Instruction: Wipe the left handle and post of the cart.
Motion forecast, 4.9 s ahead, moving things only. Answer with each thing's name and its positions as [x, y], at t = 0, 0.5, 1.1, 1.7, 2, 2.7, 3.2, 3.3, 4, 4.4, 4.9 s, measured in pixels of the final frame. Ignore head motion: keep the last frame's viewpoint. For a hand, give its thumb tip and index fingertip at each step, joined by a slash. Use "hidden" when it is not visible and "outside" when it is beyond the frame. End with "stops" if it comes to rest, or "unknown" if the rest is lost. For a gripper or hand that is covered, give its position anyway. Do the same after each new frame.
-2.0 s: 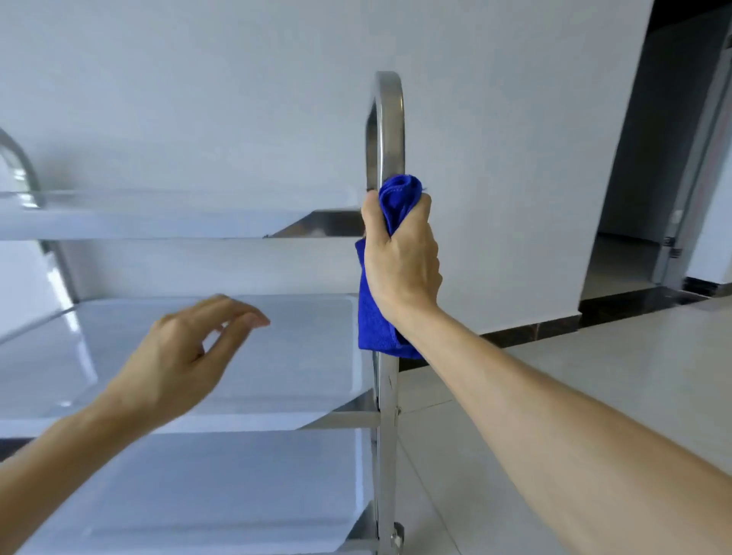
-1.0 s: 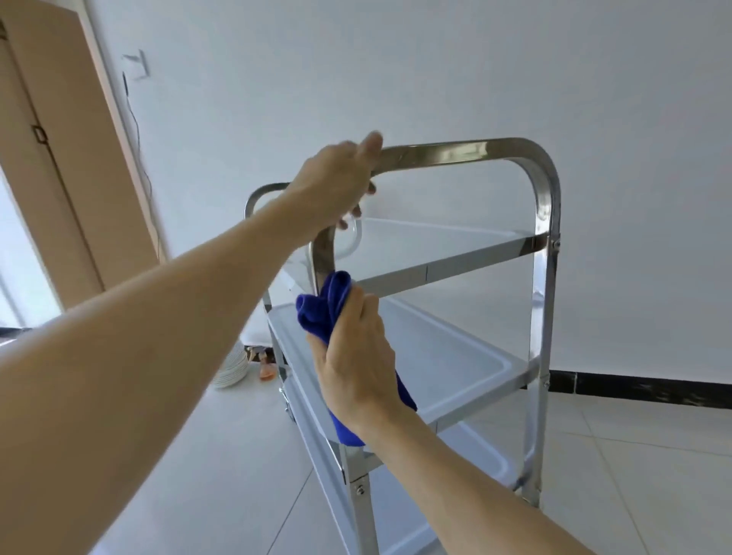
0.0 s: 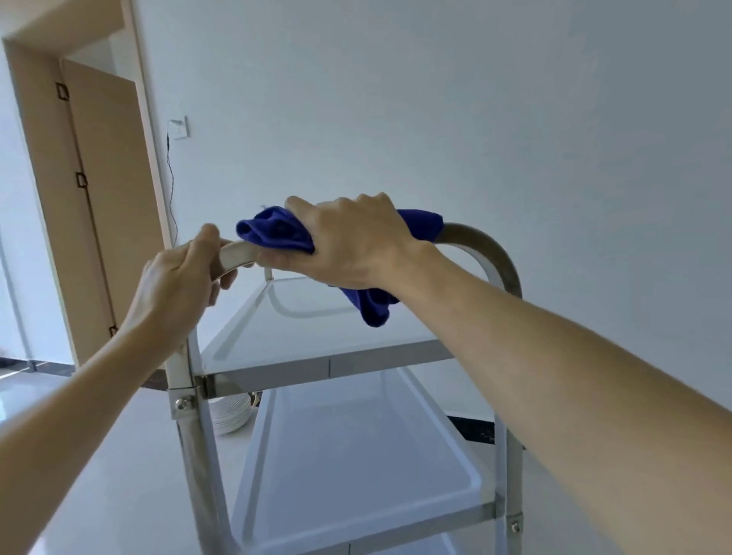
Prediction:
blue cleaning cloth: [337, 252] [496, 307] [343, 256] [511, 313] [425, 286] [295, 373] [403, 357] [332, 368] [342, 389] [241, 468] outside
three-tier steel cart: [349, 418] [347, 429] [357, 426] [369, 434] [359, 439] [348, 461] [353, 465] [348, 472] [337, 488] [338, 490] [303, 514]
left hand: [209, 223]/[246, 266] [181, 249]/[220, 276] [164, 249]/[211, 272] [188, 247]/[228, 272] [199, 249]/[232, 283] [174, 251]/[216, 292] [187, 251]/[236, 272] [186, 251]/[235, 272] [171, 351]/[170, 306] [111, 405]/[163, 366] [149, 430]/[159, 378]
right hand: [262, 253]/[310, 230] [513, 242]/[491, 271] [278, 255]/[306, 227] [525, 253]/[517, 277] [420, 293]/[419, 262] [268, 376]/[296, 358] [364, 344]/[383, 348] [287, 363]/[311, 358] [348, 388]/[331, 353] [259, 452]/[252, 403] outside/[180, 546]

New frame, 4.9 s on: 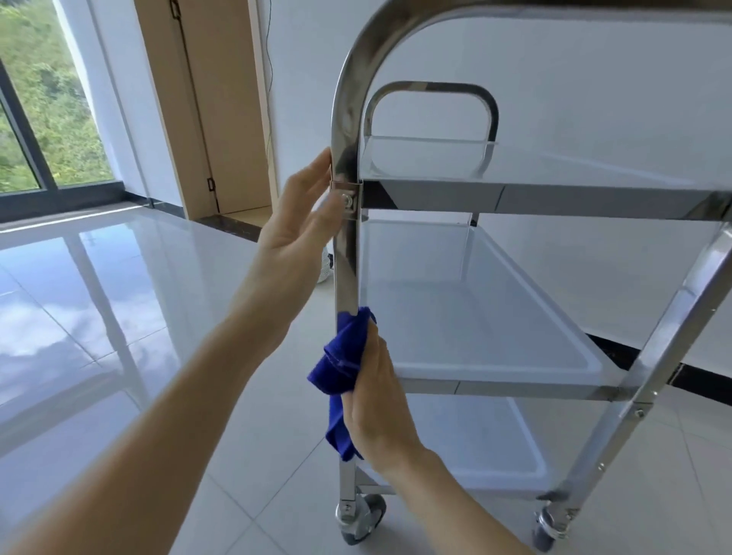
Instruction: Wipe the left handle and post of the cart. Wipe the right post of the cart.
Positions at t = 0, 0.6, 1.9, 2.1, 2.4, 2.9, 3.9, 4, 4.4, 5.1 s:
blue cleaning cloth: [343, 366] [397, 373] [393, 374] [475, 375] [548, 378] [414, 376] [628, 435] [673, 432] outside [661, 375]
three-tier steel cart: [480, 303] [482, 306] [482, 314] [487, 312] [488, 317] [487, 316] [532, 322] [532, 322] [525, 307] [536, 315]
left hand: [334, 195]/[337, 150] [353, 255]/[339, 176] [361, 278]/[327, 198] [364, 279]/[332, 200] [372, 281]/[341, 208] [369, 279]/[336, 197] [560, 260]/[568, 192] [598, 242]/[613, 163] [562, 261]/[589, 170] [551, 256]/[586, 174]
right hand: [344, 359]/[337, 316] [366, 420]/[363, 351] [371, 398]/[358, 341] [470, 408]/[446, 346] [527, 409]/[511, 344] [415, 404]/[389, 346] [623, 398]/[609, 380] [671, 391]/[651, 381] outside [629, 340]/[665, 332]

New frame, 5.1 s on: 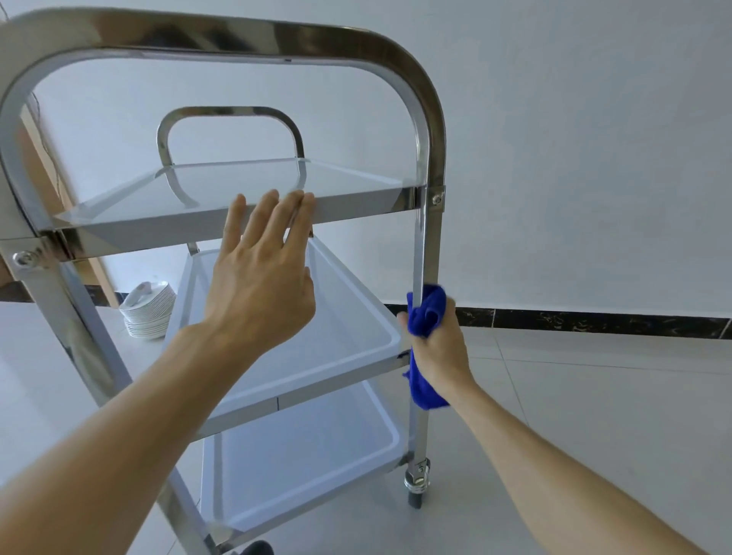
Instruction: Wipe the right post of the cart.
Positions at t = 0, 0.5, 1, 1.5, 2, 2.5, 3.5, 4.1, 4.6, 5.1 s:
blue cleaning cloth: [426, 338] [424, 285] [419, 339] [406, 350] [358, 409] [356, 471] [363, 525] [168, 515] [174, 527] [291, 491]
three-tier steel cart: [286, 326] [293, 327] [280, 329] [242, 350] [182, 394] [180, 399] [187, 402] [187, 402] [188, 395] [189, 396]
left hand: [300, 268]/[301, 192] [300, 266]/[301, 192] [284, 282]/[287, 231] [248, 409]/[255, 385] [186, 434]/[210, 408] [170, 438]/[197, 414] [133, 466]/[161, 440] [47, 504]/[13, 485] [84, 483]/[42, 454] [77, 499]/[52, 447]
right hand: [401, 316]/[420, 303] [403, 270]/[431, 251] [398, 318]/[422, 310] [382, 327]/[407, 317] [332, 375]/[363, 370] [333, 444]/[364, 439] [345, 487]/[365, 485] [178, 543]/[150, 490] outside/[148, 511] [304, 521]/[284, 470]

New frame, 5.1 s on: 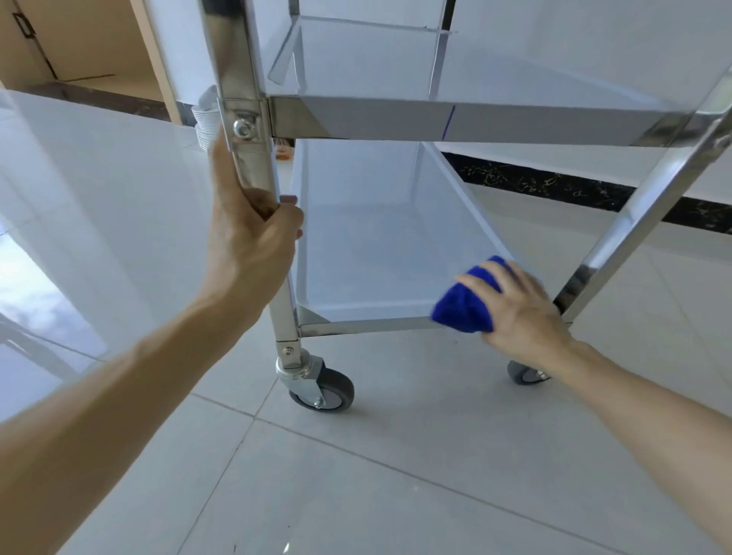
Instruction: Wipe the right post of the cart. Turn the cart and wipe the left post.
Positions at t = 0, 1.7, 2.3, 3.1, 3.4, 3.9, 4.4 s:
blue cleaning cloth: [471, 300] [578, 392] [634, 288] [456, 159] [375, 150] [382, 158] [464, 170]
three-tier steel cart: [435, 109] [542, 29] [479, 3] outside outside outside outside
left hand: [284, 215]/[248, 134] outside outside unknown
right hand: [486, 333]/[464, 276] [613, 403]/[560, 363] [617, 292]/[626, 261] [483, 49]/[455, 118] [355, 60]/[364, 103] [366, 71]/[372, 108] [465, 80]/[460, 124]

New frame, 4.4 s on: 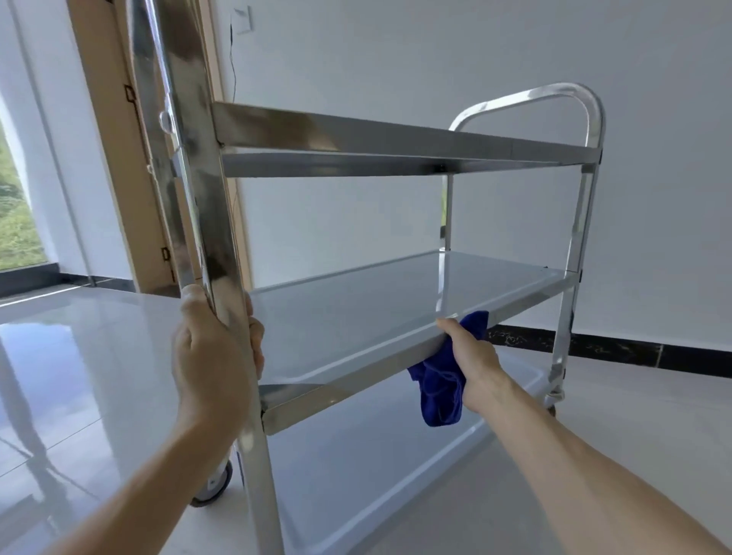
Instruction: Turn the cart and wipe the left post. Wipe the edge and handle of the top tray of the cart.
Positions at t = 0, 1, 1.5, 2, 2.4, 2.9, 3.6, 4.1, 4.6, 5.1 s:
blue cleaning cloth: [444, 372] [540, 397] outside [377, 136] [390, 142] [364, 146] [552, 143] [439, 138] [682, 124] [478, 140]
three-tier steel cart: [383, 309] [539, 293] [576, 210] [531, 211] [520, 217] [524, 216] [530, 221] [466, 256] [473, 264] [462, 263]
left hand: [195, 292]/[257, 314] [289, 266]/[327, 298] outside [298, 40]/outside [291, 39]/outside [292, 37]/[333, 2] [289, 35]/outside [397, 85]/[403, 94] [377, 106]/[386, 137] [367, 105]/[385, 137]
right hand: [433, 322]/[438, 341] [539, 339]/[540, 381] outside [338, 144]/[369, 106] [376, 161]/[373, 100] [351, 167]/[354, 106] [549, 167]/[533, 117] [440, 157]/[431, 101] [665, 161]/[661, 94] [485, 164]/[469, 110]

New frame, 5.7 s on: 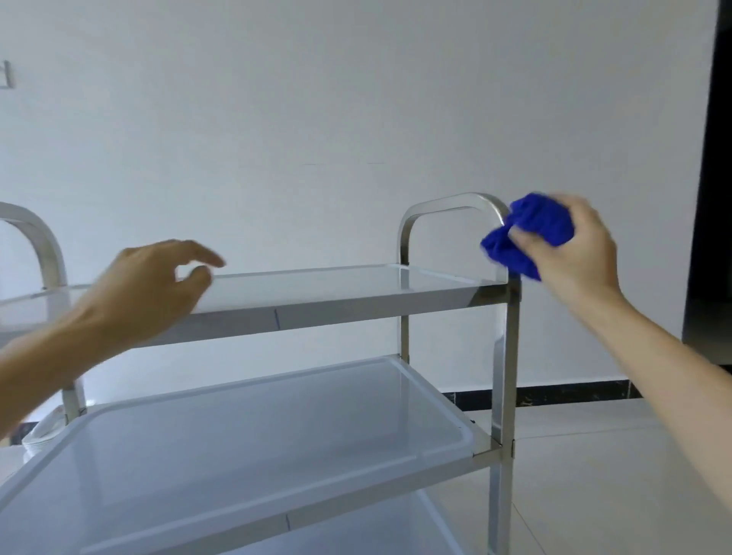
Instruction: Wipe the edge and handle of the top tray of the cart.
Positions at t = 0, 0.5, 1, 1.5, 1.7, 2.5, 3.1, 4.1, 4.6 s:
blue cleaning cloth: [528, 233] [505, 281] [493, 394] [491, 399] [489, 429] [494, 456] outside [507, 547] [468, 488]
three-tier steel cart: [252, 429] [308, 421] [317, 427] [329, 438] [330, 442] [323, 455] [340, 466] [333, 469] [296, 459]
left hand: [204, 271]/[226, 270] [379, 297]/[375, 300] [375, 296]/[370, 299] [375, 292]/[370, 294] [375, 293]/[369, 296] [387, 457]/[389, 421] [365, 487]/[365, 465] [364, 497]/[364, 472] [272, 488]/[271, 483]
right hand: [514, 231]/[539, 200] [501, 257]/[502, 262] [478, 384]/[502, 366] [478, 386]/[502, 370] [476, 412]/[496, 398] [484, 428]/[501, 411] outside/[483, 541] [492, 524]/[513, 492] [452, 507]/[432, 441]

